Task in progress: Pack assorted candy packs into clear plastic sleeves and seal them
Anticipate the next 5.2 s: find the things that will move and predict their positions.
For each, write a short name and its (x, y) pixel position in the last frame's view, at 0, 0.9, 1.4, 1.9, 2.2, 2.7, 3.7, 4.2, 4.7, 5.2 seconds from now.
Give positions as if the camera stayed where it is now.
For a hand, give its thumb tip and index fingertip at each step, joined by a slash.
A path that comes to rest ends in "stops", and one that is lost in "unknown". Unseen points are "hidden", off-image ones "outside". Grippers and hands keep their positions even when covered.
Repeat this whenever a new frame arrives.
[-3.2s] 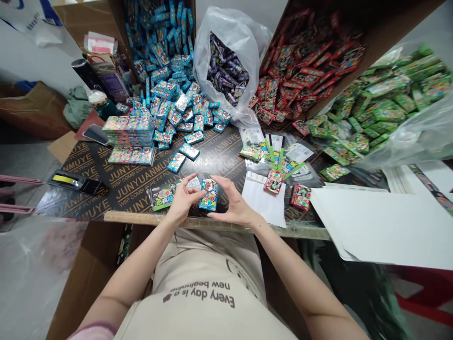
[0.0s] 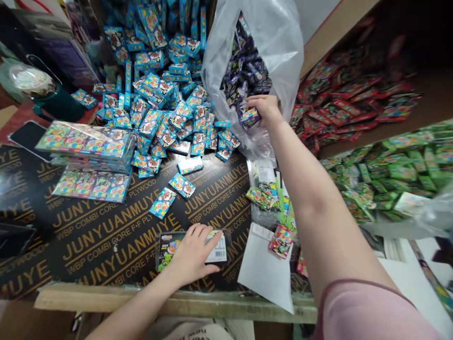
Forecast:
clear printed plastic sleeve: (191, 248) (184, 250) (184, 280) (182, 303) (188, 287) (192, 286) (175, 264) (177, 269) (180, 300) (181, 278)
purple candy pack: hidden (210, 216) (212, 219) (215, 301) (244, 294) (233, 300) hidden hidden hidden hidden
red candy pack: (303, 264) (303, 264) (303, 264) (303, 264) (303, 264) (303, 264) (317, 274) (326, 279) (235, 308) (228, 294)
left hand: (218, 271)/(223, 234) (209, 273)/(216, 242) (222, 287)/(224, 276) (226, 308)/(216, 291) (232, 301)/(225, 269) (202, 299)/(214, 259) (199, 275)/(200, 244) (202, 280)/(204, 248) (237, 311)/(228, 302) (196, 291)/(206, 250)

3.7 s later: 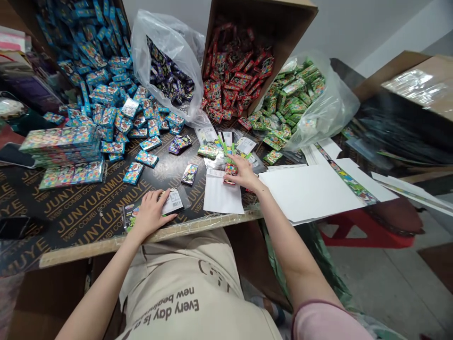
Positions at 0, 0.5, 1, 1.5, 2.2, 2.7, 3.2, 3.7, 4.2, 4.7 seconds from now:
clear printed plastic sleeve: (153, 208) (154, 208) (152, 210) (156, 208) (155, 206) (146, 211) (155, 207) (163, 184) (177, 200) (178, 202)
red candy pack: (253, 181) (255, 180) (189, 204) (187, 202) hidden hidden hidden hidden hidden hidden
green candy pack: (208, 151) (208, 151) (208, 151) (208, 151) (208, 150) (179, 203) (191, 190) (174, 169) (178, 182) hidden
left hand: (174, 212)/(170, 190) (176, 212)/(172, 190) (188, 201)/(189, 207) (173, 219)/(166, 181) (175, 212)/(169, 188) (173, 202)/(172, 204) (169, 217)/(163, 184) (170, 201)/(153, 170) (160, 183)/(170, 187) (172, 188)/(171, 188)
right hand: (224, 176)/(226, 155) (249, 189)/(252, 165) (191, 218)/(191, 183) (188, 215)/(188, 183) (206, 161)/(211, 144) (185, 207)/(172, 179) (189, 203)/(185, 177) (189, 184)/(205, 155) (185, 170)/(191, 158) (189, 179)/(189, 177)

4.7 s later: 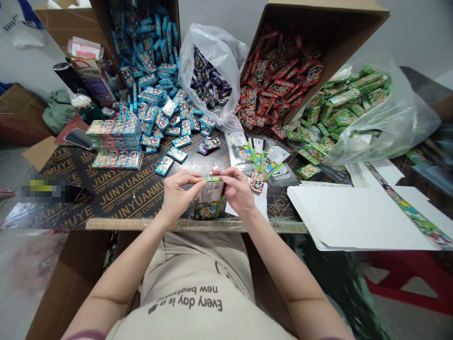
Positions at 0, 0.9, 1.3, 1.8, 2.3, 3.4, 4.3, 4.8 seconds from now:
clear printed plastic sleeve: (210, 196) (224, 197) (219, 195) (216, 196) (211, 201) (178, 201) (204, 194) (204, 199)
left hand: (206, 182)/(205, 182) (210, 186)/(214, 186) (205, 185)/(212, 186) (198, 186)/(221, 183) (204, 187)/(207, 190) (174, 193)/(172, 190) (195, 177)/(193, 173) (205, 185)/(208, 181)
right hand: (222, 177)/(222, 175) (238, 175)/(233, 172) (242, 178)/(242, 178) (245, 178)/(244, 181) (217, 176)/(226, 178) (239, 174)/(240, 174) (225, 169)/(229, 161) (215, 179)/(218, 173)

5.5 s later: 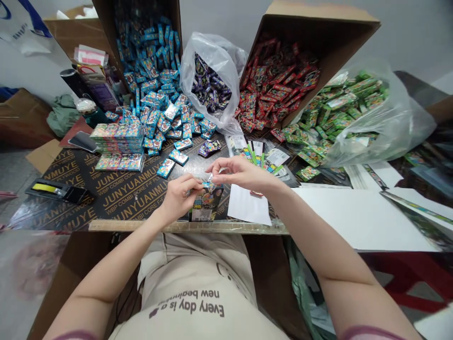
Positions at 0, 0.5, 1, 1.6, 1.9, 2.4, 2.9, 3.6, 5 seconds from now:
clear printed plastic sleeve: (206, 200) (202, 203) (202, 199) (119, 162) stops
clear printed plastic sleeve: hidden hidden hidden hidden hidden (249, 151) (215, 175) (196, 192) (202, 213)
left hand: (203, 188)/(204, 192) (209, 191)/(202, 193) (204, 198)/(200, 191) (123, 172)/(130, 162) (133, 174)/(131, 159) (186, 210)/(187, 198) (182, 178)/(196, 170) (168, 190)/(202, 211) (204, 204)/(209, 204)
right hand: (209, 180)/(217, 182) (202, 186)/(210, 185) (204, 176)/(209, 171) (216, 191)/(214, 189) (231, 190)/(229, 188) (243, 158)/(256, 150) (225, 185)/(226, 186) (223, 194)/(226, 199) (219, 191)/(221, 175)

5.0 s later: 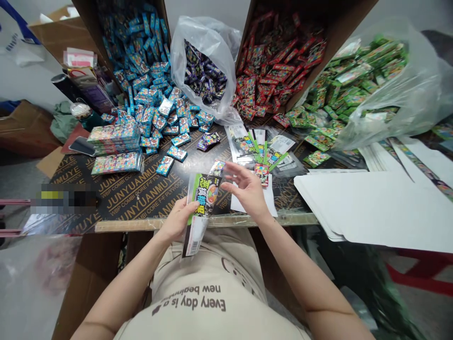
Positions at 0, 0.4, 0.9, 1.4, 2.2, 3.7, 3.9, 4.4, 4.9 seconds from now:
clear printed plastic sleeve: (200, 210) (206, 209) (211, 206) (202, 191) (213, 185) (211, 197) (212, 197) (194, 187) (149, 206)
left hand: (201, 201)/(208, 200) (202, 199)/(198, 211) (205, 201)/(205, 207) (197, 194)/(198, 192) (208, 201)/(206, 194) (211, 182)/(207, 180) (210, 189)/(211, 190) (178, 175)/(180, 176) (132, 203)/(126, 196)
right hand: (216, 186)/(218, 169) (206, 191)/(210, 186) (217, 177)/(218, 181) (202, 202)/(202, 191) (214, 186)/(216, 174) (217, 179)/(218, 178) (221, 183)/(219, 181) (204, 163)/(200, 152) (160, 176)/(157, 155)

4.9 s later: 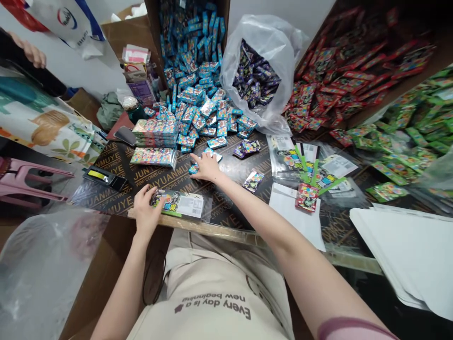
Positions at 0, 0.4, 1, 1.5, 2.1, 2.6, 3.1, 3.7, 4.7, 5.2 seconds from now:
purple candy pack: (253, 180) (253, 180) (253, 180) (253, 180) (253, 180) (253, 180) (253, 180) (253, 180) (242, 206) (245, 216)
clear printed plastic sleeve: (180, 204) (173, 202) (178, 200) (194, 204) (193, 208) (206, 201) (213, 198) (215, 200) (208, 201) (208, 201)
blue candy pack: (196, 168) (206, 195) (234, 205) (229, 207) (226, 212) (245, 206) (259, 203) (253, 204) hidden hidden
left hand: (166, 198)/(161, 190) (203, 190)/(206, 189) (192, 214)/(201, 187) (215, 220)/(224, 189) (219, 223)/(223, 193) (230, 219)/(233, 176) (235, 217)/(234, 171) (238, 221)/(234, 174) (251, 209)/(243, 186) (257, 221)/(255, 208)
right hand: (192, 176)/(193, 154) (208, 208)/(208, 169) (230, 218)/(237, 188) (231, 216)/(232, 193) (229, 215)/(226, 195) (242, 218)/(240, 189) (257, 219)/(257, 188) (246, 223)/(249, 188) (254, 204)/(251, 190) (260, 211)/(255, 212)

